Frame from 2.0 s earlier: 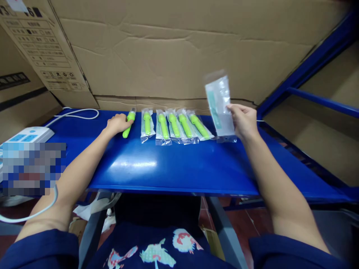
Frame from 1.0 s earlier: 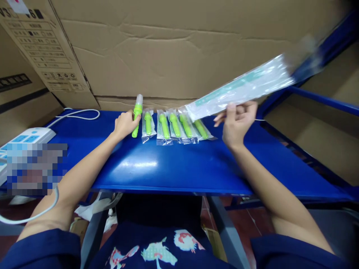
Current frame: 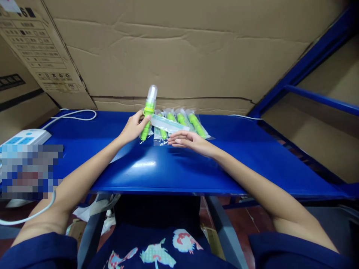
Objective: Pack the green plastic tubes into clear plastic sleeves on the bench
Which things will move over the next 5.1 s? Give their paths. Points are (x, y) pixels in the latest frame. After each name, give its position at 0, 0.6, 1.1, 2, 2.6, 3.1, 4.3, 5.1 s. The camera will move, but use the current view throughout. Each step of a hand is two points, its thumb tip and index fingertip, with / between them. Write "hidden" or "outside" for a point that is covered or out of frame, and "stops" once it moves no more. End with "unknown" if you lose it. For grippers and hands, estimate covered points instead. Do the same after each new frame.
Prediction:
green plastic tube with clear cap: (149, 113) (168, 130) (175, 118) (180, 122) (180, 122) (183, 113) (181, 125) (185, 123)
clear plastic sleeve: (169, 126) (163, 121) (164, 126) (131, 122) (148, 133) (138, 127) (137, 131) (132, 129)
left hand: (151, 116)/(149, 120) (161, 131)/(162, 127) (151, 118)/(150, 110) (113, 115)/(108, 111) (145, 132)/(149, 124) (139, 128)/(138, 119) (156, 137)/(155, 122) (149, 134)/(153, 120)
right hand: (174, 141)/(171, 139) (179, 132)/(177, 127) (197, 116)/(193, 121) (198, 115)/(197, 122) (198, 116)/(197, 121) (206, 111)/(203, 115) (198, 115)/(199, 123) (203, 112)/(203, 121)

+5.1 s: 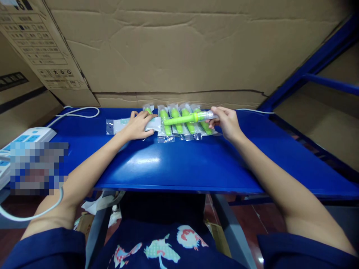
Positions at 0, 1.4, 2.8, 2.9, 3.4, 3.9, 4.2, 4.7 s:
green plastic tube with clear cap: (190, 118) (181, 123) (167, 124) (164, 126) (161, 129) (163, 127) (168, 128) (169, 125)
left hand: (152, 130)/(156, 117) (160, 129)/(160, 122) (152, 127)/(154, 121) (152, 128)/(154, 122) (154, 132)/(157, 123) (159, 133)/(167, 117) (159, 138)/(171, 119) (161, 131)/(160, 123)
right hand: (209, 106)/(210, 116) (200, 112)/(201, 121) (188, 121)/(186, 128) (184, 126)/(182, 129) (182, 131)/(180, 130) (183, 127)/(183, 127) (187, 122)/(189, 126) (189, 120)/(192, 125)

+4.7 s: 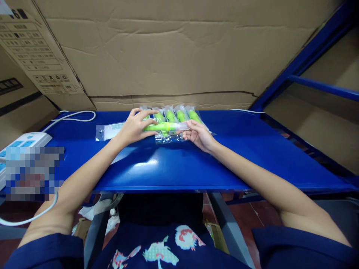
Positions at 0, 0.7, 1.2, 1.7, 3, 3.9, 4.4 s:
green plastic tube with clear cap: (165, 127) (162, 126) (161, 126) (156, 129) (147, 133) (152, 118) (168, 125)
clear plastic sleeve: (130, 131) (134, 127) (138, 127) (141, 129) (144, 133) (151, 119) (168, 125)
left hand: (157, 132)/(156, 125) (153, 132)/(151, 115) (151, 132)/(154, 118) (152, 134)/(156, 123) (157, 137)/(160, 128) (167, 119)/(162, 107) (169, 100)/(164, 103)
right hand: (184, 121)/(186, 126) (183, 122)/(185, 125) (182, 122)/(185, 124) (177, 127)/(179, 132) (176, 130)/(171, 134) (173, 109)/(183, 96) (163, 100)/(167, 88)

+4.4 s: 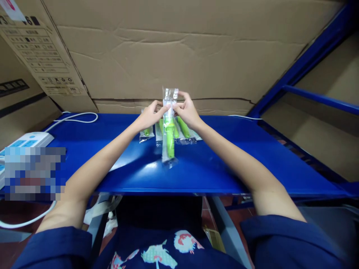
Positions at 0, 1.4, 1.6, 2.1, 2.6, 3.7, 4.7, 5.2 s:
green plastic tube with clear cap: (169, 129) (176, 145) (172, 144) (171, 143) (169, 145) (166, 134) (131, 124) (130, 123)
clear plastic sleeve: (169, 129) (177, 147) (172, 147) (171, 146) (169, 148) (165, 136) (130, 124) (128, 124)
left hand: (171, 104)/(166, 107) (168, 119)/(163, 119) (165, 120)/(158, 110) (166, 116)/(160, 125) (167, 116)/(161, 128) unknown
right hand: (166, 104)/(169, 93) (170, 118)/(167, 117) (172, 111)/(166, 117) (165, 117)/(168, 121) (166, 116)/(165, 127) (175, 106)/(173, 120) (193, 91)/(186, 107) (230, 106)/(223, 114)

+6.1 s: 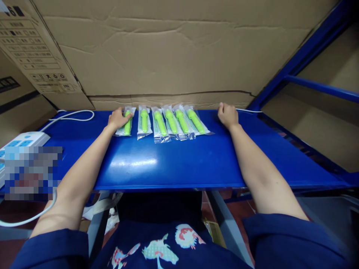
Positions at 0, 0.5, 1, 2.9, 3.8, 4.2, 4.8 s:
green plastic tube with clear cap: (128, 120) (132, 124) (130, 107) (159, 123) (106, 122) (119, 121) (121, 122)
clear plastic sleeve: (127, 122) (129, 125) (129, 109) (160, 125) (186, 107) (220, 112) (227, 121)
left hand: (131, 112)/(125, 111) (133, 115)/(126, 109) (124, 104)/(117, 97) (135, 117)/(136, 117) (94, 99)/(100, 106) (123, 113)/(118, 107) (143, 115)/(137, 123)
right hand: (221, 105)/(217, 110) (202, 103)/(201, 109) (178, 104)/(179, 114) unknown

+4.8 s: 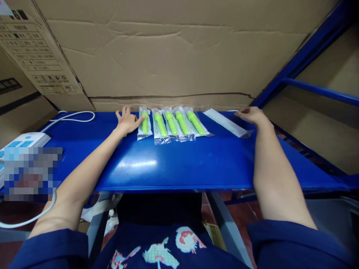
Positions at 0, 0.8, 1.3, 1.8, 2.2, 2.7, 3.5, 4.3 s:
green plastic tube with clear cap: (145, 122) (159, 113) (164, 116) (164, 120) (162, 118) (164, 120) (126, 103) (139, 123)
clear plastic sleeve: (145, 124) (159, 114) (164, 117) (163, 121) (162, 120) (163, 121) (177, 116) hidden
left hand: (143, 116)/(137, 125) (159, 113)/(156, 119) (143, 107)/(136, 102) (142, 116)/(141, 116) (134, 112)/(132, 112) (140, 113)/(140, 117) (107, 88)/(122, 96) (144, 123)/(140, 106)
right hand: (236, 114)/(236, 115) (158, 118)/(159, 121) (171, 128)/(170, 119) (171, 128)/(170, 122) (171, 128)/(170, 120) (175, 129)/(171, 120) (190, 122)/(185, 115) unknown

